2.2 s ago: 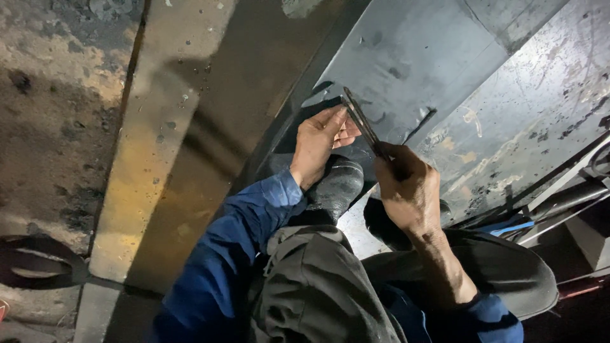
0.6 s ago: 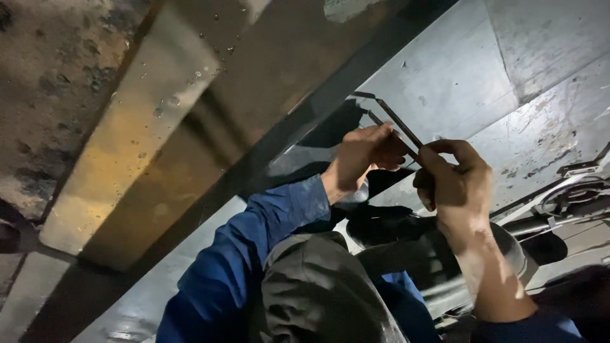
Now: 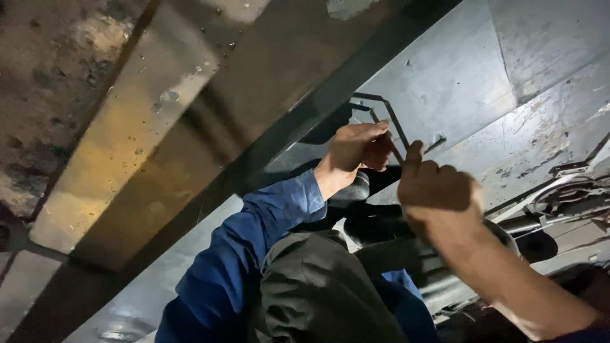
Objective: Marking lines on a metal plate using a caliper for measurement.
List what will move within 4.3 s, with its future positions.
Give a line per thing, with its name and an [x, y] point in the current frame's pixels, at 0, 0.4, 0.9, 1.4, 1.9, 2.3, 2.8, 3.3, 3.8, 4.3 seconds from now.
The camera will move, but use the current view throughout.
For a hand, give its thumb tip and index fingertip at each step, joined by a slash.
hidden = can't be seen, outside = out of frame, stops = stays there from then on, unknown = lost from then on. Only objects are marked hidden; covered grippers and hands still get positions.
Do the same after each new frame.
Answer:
dark metal divider caliper: [397, 139] [372, 144] [392, 136] [390, 138] [394, 149] [395, 144] [381, 128] [402, 138] [391, 135] [383, 141]
left hand: [382, 124]/[387, 140] [346, 120]/[355, 137] [360, 125]/[371, 138] [367, 128]/[378, 136] [372, 125]/[381, 134] [372, 124]/[380, 131] [370, 125]/[379, 136] [378, 117]/[389, 131] [373, 118]/[380, 132] [375, 113]/[373, 132]
right hand: [420, 179]/[418, 143] [353, 168]/[374, 174] [423, 145]/[393, 153] [396, 160]/[408, 164] [401, 181]/[394, 172] [408, 179]/[401, 166] [398, 156]/[403, 158] [417, 156]/[415, 146] [391, 176]/[401, 132] [383, 166]/[390, 146]

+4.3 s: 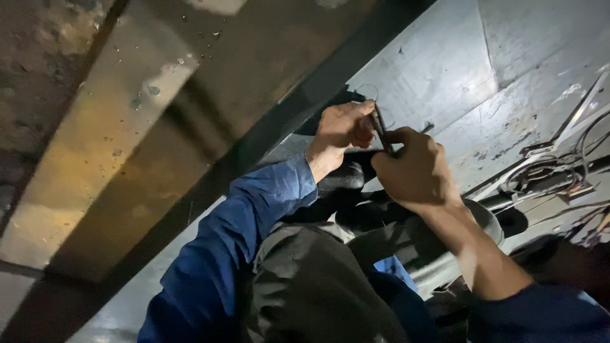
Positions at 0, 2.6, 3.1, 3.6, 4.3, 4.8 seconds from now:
dark metal divider caliper: [382, 131] hidden outside outside outside outside
left hand: [371, 104]/[369, 122] outside outside outside outside outside

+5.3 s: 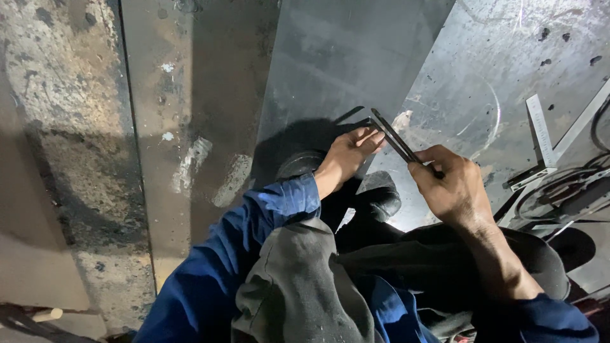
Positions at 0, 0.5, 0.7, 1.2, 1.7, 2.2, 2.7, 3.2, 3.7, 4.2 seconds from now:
dark metal divider caliper: [401, 145] [399, 143] [396, 143] [373, 134] [382, 131] [376, 134] [367, 129] [305, 117] stops
left hand: [378, 138]/[384, 136] [375, 141]/[381, 130] [376, 136]/[383, 131] [375, 152]/[384, 155] [369, 123]/[385, 135] [371, 128]/[379, 141] [352, 133]/[367, 143] [302, 103]/[316, 108] stops
right hand: [414, 167]/[420, 158] [412, 165]/[418, 155] [409, 159]/[415, 149] [384, 167]/[382, 154] [399, 144]/[401, 141] [394, 177]/[387, 140] [386, 151]/[382, 143] [319, 146]/[324, 133] stops

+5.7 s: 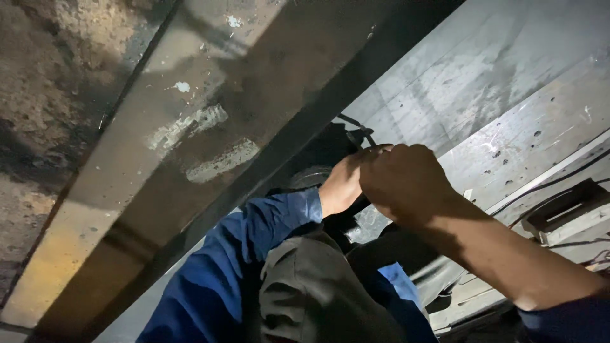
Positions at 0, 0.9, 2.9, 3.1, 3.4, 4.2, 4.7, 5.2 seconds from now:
dark metal divider caliper: [370, 142] [384, 158] hidden hidden outside outside outside outside
left hand: [371, 163]/[385, 150] [368, 139]/[374, 153] outside outside outside outside outside outside

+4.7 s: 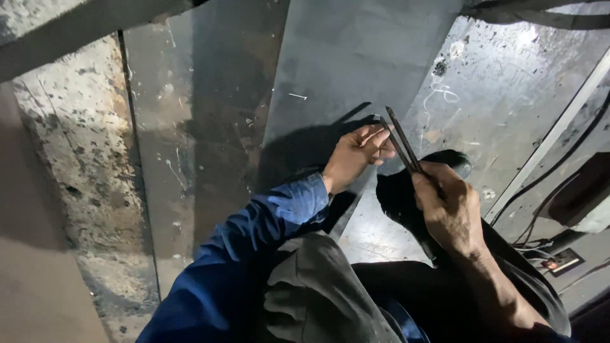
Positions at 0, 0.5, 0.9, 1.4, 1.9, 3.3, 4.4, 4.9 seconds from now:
dark metal divider caliper: [405, 150] [404, 143] [403, 143] [402, 142] [404, 135] [376, 123] [346, 138] [314, 125]
left hand: [385, 133]/[393, 132] [384, 132]/[392, 130] [384, 132]/[392, 130] [383, 132]/[390, 129] [385, 153]/[393, 148] [381, 124]/[392, 141] [333, 123]/[349, 125] [304, 109]/[320, 105]
right hand: [418, 179]/[421, 168] [419, 171]/[421, 163] [419, 171]/[420, 162] [418, 169]/[421, 159] [423, 164]/[429, 149] [399, 164]/[387, 130] [362, 164]/[364, 154] [326, 150]/[332, 138]

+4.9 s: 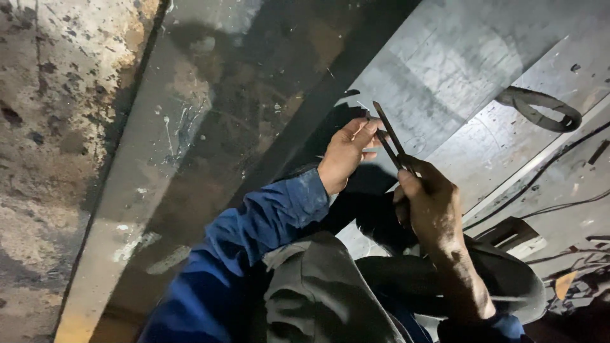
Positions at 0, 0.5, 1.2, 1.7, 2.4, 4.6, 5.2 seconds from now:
dark metal divider caliper: [392, 147] [393, 146] [389, 141] [378, 121] [397, 132] hidden hidden
left hand: [372, 126]/[383, 126] [372, 124]/[383, 125] [370, 122]/[381, 125] [369, 139]/[379, 137] [376, 119]/[389, 129] [280, 137]/[283, 140] [238, 145]/[246, 148]
right hand: [402, 174]/[400, 163] [400, 174]/[398, 163] [399, 169]/[397, 156] [392, 156]/[393, 134] [416, 144]/[418, 140] unknown

